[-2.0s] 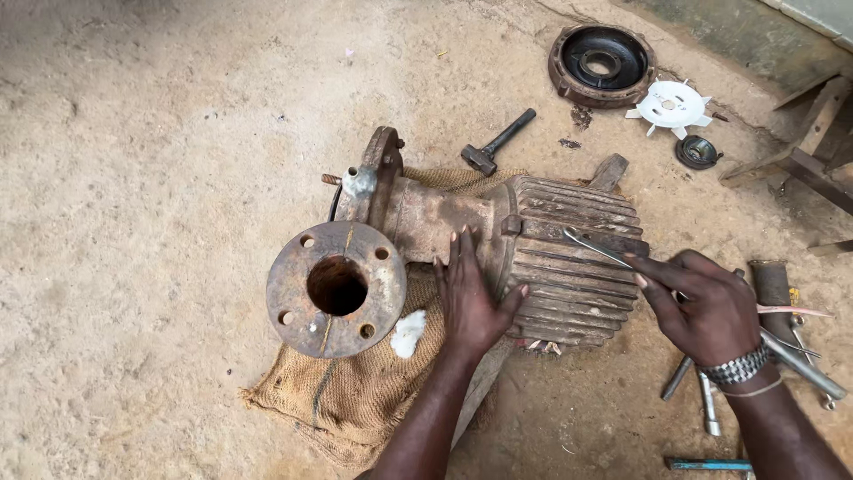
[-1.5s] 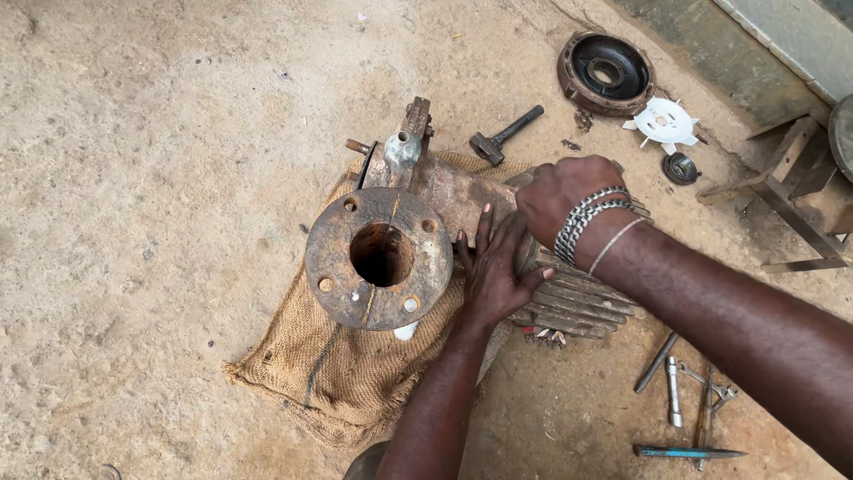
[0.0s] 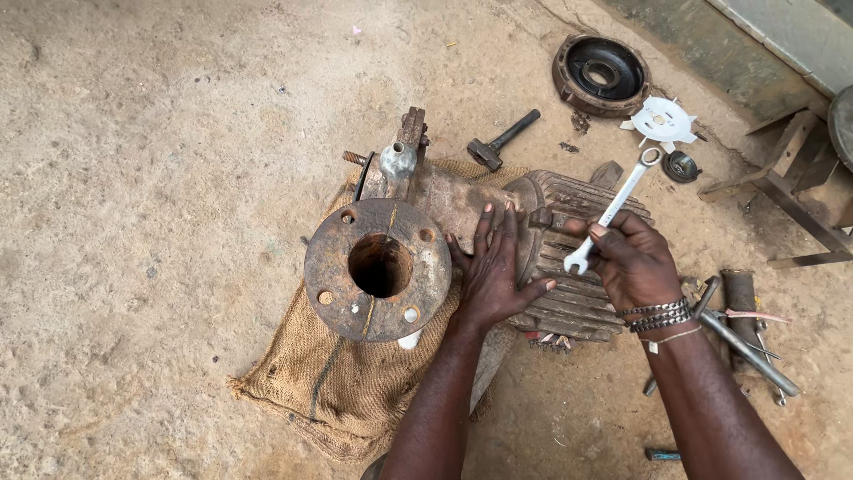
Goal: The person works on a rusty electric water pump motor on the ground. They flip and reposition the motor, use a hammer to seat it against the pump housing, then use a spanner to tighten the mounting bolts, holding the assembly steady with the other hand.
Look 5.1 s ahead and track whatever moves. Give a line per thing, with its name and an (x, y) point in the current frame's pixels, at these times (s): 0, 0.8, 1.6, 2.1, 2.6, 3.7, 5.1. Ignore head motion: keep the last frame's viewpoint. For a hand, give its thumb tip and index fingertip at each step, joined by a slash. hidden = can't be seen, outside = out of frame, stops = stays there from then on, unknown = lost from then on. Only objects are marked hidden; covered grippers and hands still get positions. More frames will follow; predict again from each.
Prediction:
silver combination spanner: (614, 208) (578, 199) (654, 327) (712, 388) stops
double open-ended spanner: hidden hidden hidden (663, 377) (656, 379) (571, 226) (552, 227)
left hand: (557, 288)/(504, 208) (559, 294)/(528, 214) (525, 283)/(482, 219) unknown
right hand: (594, 223)/(588, 218) (557, 190)/(557, 206) (632, 310)/(646, 336) (675, 401)/(670, 393) (657, 386)/(653, 368) (595, 233)/(588, 222) (623, 189)/(587, 227)

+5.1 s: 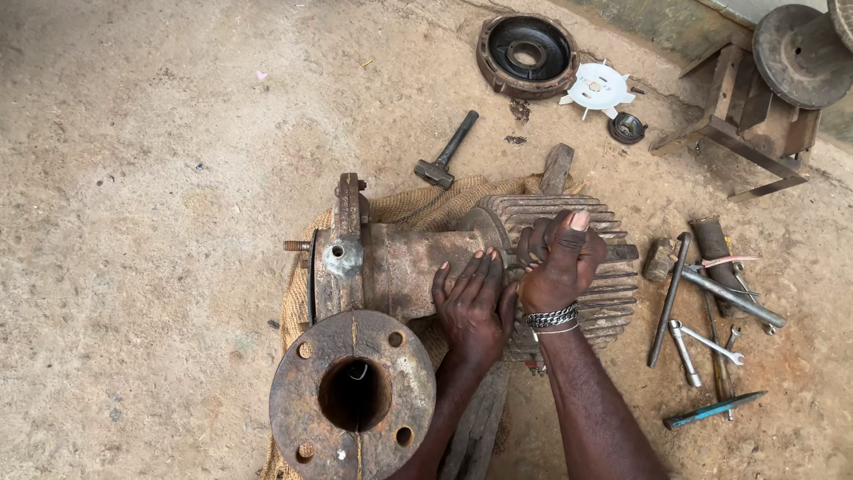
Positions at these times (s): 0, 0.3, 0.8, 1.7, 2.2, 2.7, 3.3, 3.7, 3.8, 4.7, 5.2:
double open-ended spanner: (522, 267) (510, 257) (491, 213) (511, 295) (491, 178) (516, 298) (525, 166) (564, 206) (568, 208) (571, 209) (569, 215)
left hand: (511, 284)/(495, 256) (513, 287)/(493, 257) (511, 287)/(488, 251) (491, 304)/(491, 249) (485, 310)/(470, 233) (481, 302)/(483, 247) (479, 261)/(477, 246) (482, 259)/(479, 252) (482, 254)/(476, 250) (487, 249)/(475, 248) (485, 260)/(475, 252)
right hand: (584, 217)/(557, 256) (542, 148)/(532, 196) (471, 158)/(487, 178) (506, 311)/(509, 303) (481, 150)/(486, 174) (509, 302)/(508, 294) (520, 163)/(517, 169) (562, 197)/(554, 203) (564, 199)/(554, 204) (568, 197)/(559, 205) (567, 208)/(558, 210)

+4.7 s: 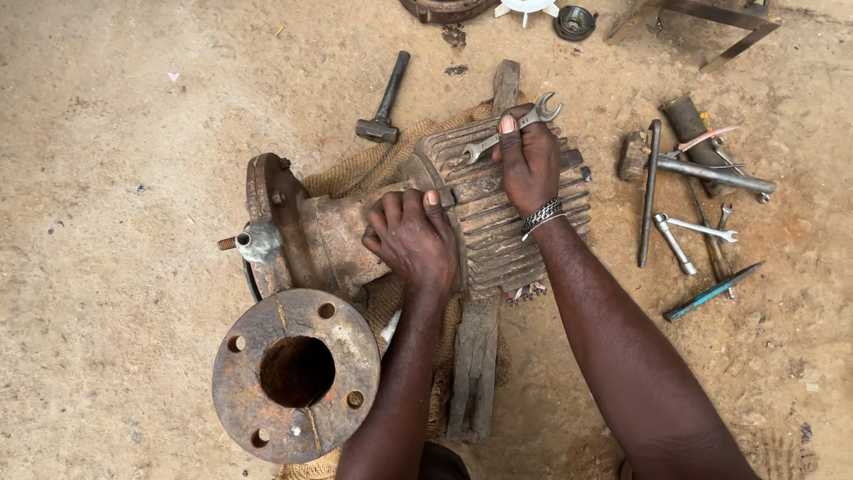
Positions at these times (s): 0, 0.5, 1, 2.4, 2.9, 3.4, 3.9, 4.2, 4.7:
double open-ended spanner: (512, 129) (511, 136) (488, 166) (476, 167) stops
rusty mounting bolt: (433, 201) (429, 203) (423, 204) (415, 207) (413, 207) (420, 206) stops
left hand: (434, 194)/(424, 197) (436, 206)/(426, 201) (426, 211)/(417, 204) (407, 199)/(404, 213) (406, 201)/(403, 216) (415, 204)/(410, 209) stops
right hand: (504, 117)/(500, 128) (506, 129)/(499, 133) (482, 162)/(477, 159) (468, 163)/(463, 160) stops

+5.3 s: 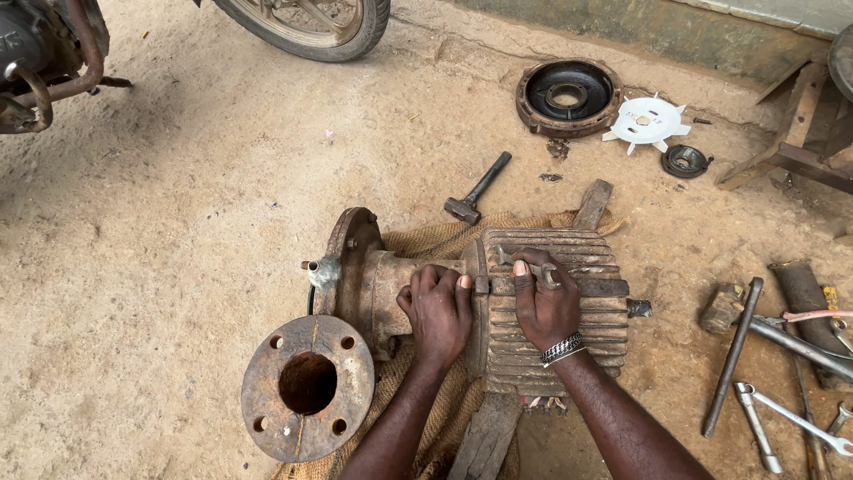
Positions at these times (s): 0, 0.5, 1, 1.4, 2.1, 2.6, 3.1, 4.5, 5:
double open-ended spanner: (528, 265) (527, 266) (525, 268) (523, 269) (526, 269) (524, 269) hidden (491, 435) (501, 397)
rusty mounting bolt: (465, 284) (467, 287) (462, 285) (460, 286) (461, 285) (442, 284) hidden hidden hidden
left hand: (464, 280)/(460, 284) (467, 282)/(458, 280) (461, 278)/(457, 283) (462, 281)/(457, 286) (461, 280)/(455, 287) (426, 272)/(429, 282) (609, 193)/(628, 170) (479, 384)/(489, 386) (496, 391)/(495, 380)
right hand: (521, 261)/(517, 256) (520, 263)/(515, 257) (517, 264)/(514, 258) (514, 264)/(513, 260) (518, 264)/(515, 258) (517, 264)/(514, 258) (497, 282)/(503, 271) (490, 454)/(488, 422) (475, 420)/(499, 409)

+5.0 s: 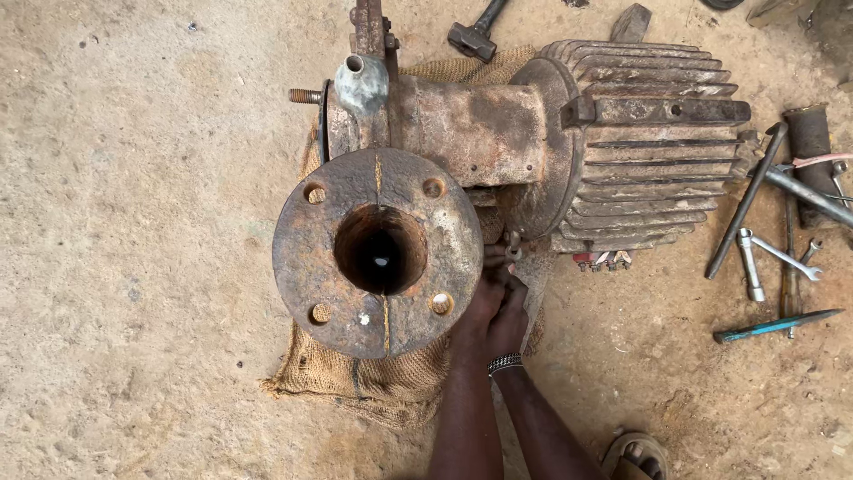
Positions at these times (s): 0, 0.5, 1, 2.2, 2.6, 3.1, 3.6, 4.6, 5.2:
double open-ended spanner: (510, 264) (509, 257) (512, 256) (514, 274) (504, 257) (500, 253) (499, 262) (509, 272) (498, 243)
rusty mounting bolt: (513, 245) (511, 237) (512, 236) (510, 239) (506, 236) (502, 232) (502, 233) (509, 231) (496, 223)
left hand: (502, 259)/(499, 249) (496, 253)/(496, 245) (508, 243)/(506, 235) (513, 247)/(507, 241) (504, 256)/(497, 242) (497, 250)/(495, 235) (506, 245)/(503, 230) (508, 252)/(504, 243) (494, 235)/(488, 221)
right hand: (485, 289)/(507, 275) (493, 277)/(503, 258) (507, 281)/(522, 252) (518, 300)/(515, 259) (487, 288)/(503, 267) (484, 266)/(490, 260) (499, 269)/(501, 247) (504, 286)/(510, 268) (494, 261)/(500, 242)

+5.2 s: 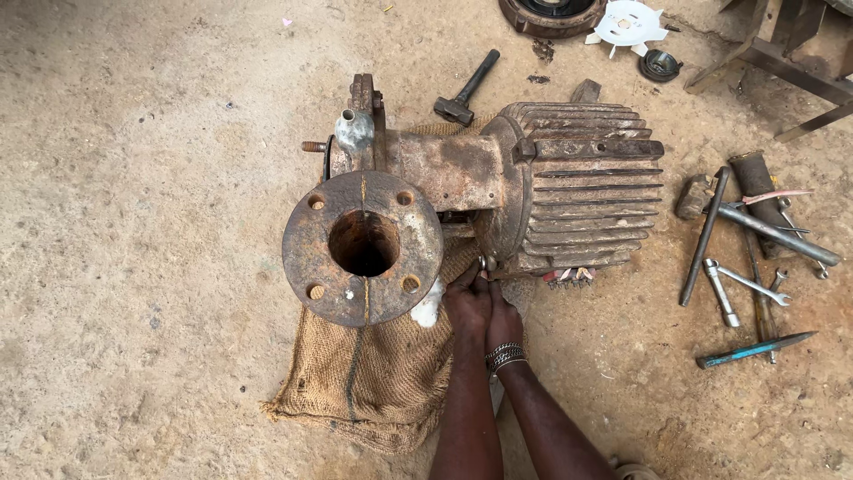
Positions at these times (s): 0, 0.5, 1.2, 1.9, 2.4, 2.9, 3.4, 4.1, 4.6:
double open-ended spanner: (486, 280) (492, 275) (595, 161) (588, 98) (579, 100) (576, 99) (582, 100) (576, 102) (575, 103)
left hand: (482, 272)/(475, 259) (483, 273)/(481, 259) (481, 260)/(481, 258) (468, 255)/(472, 265) stops
right hand: (484, 296)/(489, 280) (483, 302)/(492, 278) (598, 179)/(594, 170) (596, 116)/(595, 109) (589, 118)/(588, 110) (588, 119)/(585, 112) (593, 118)/(591, 110) (588, 120)/(586, 111) (587, 122)/(585, 111)

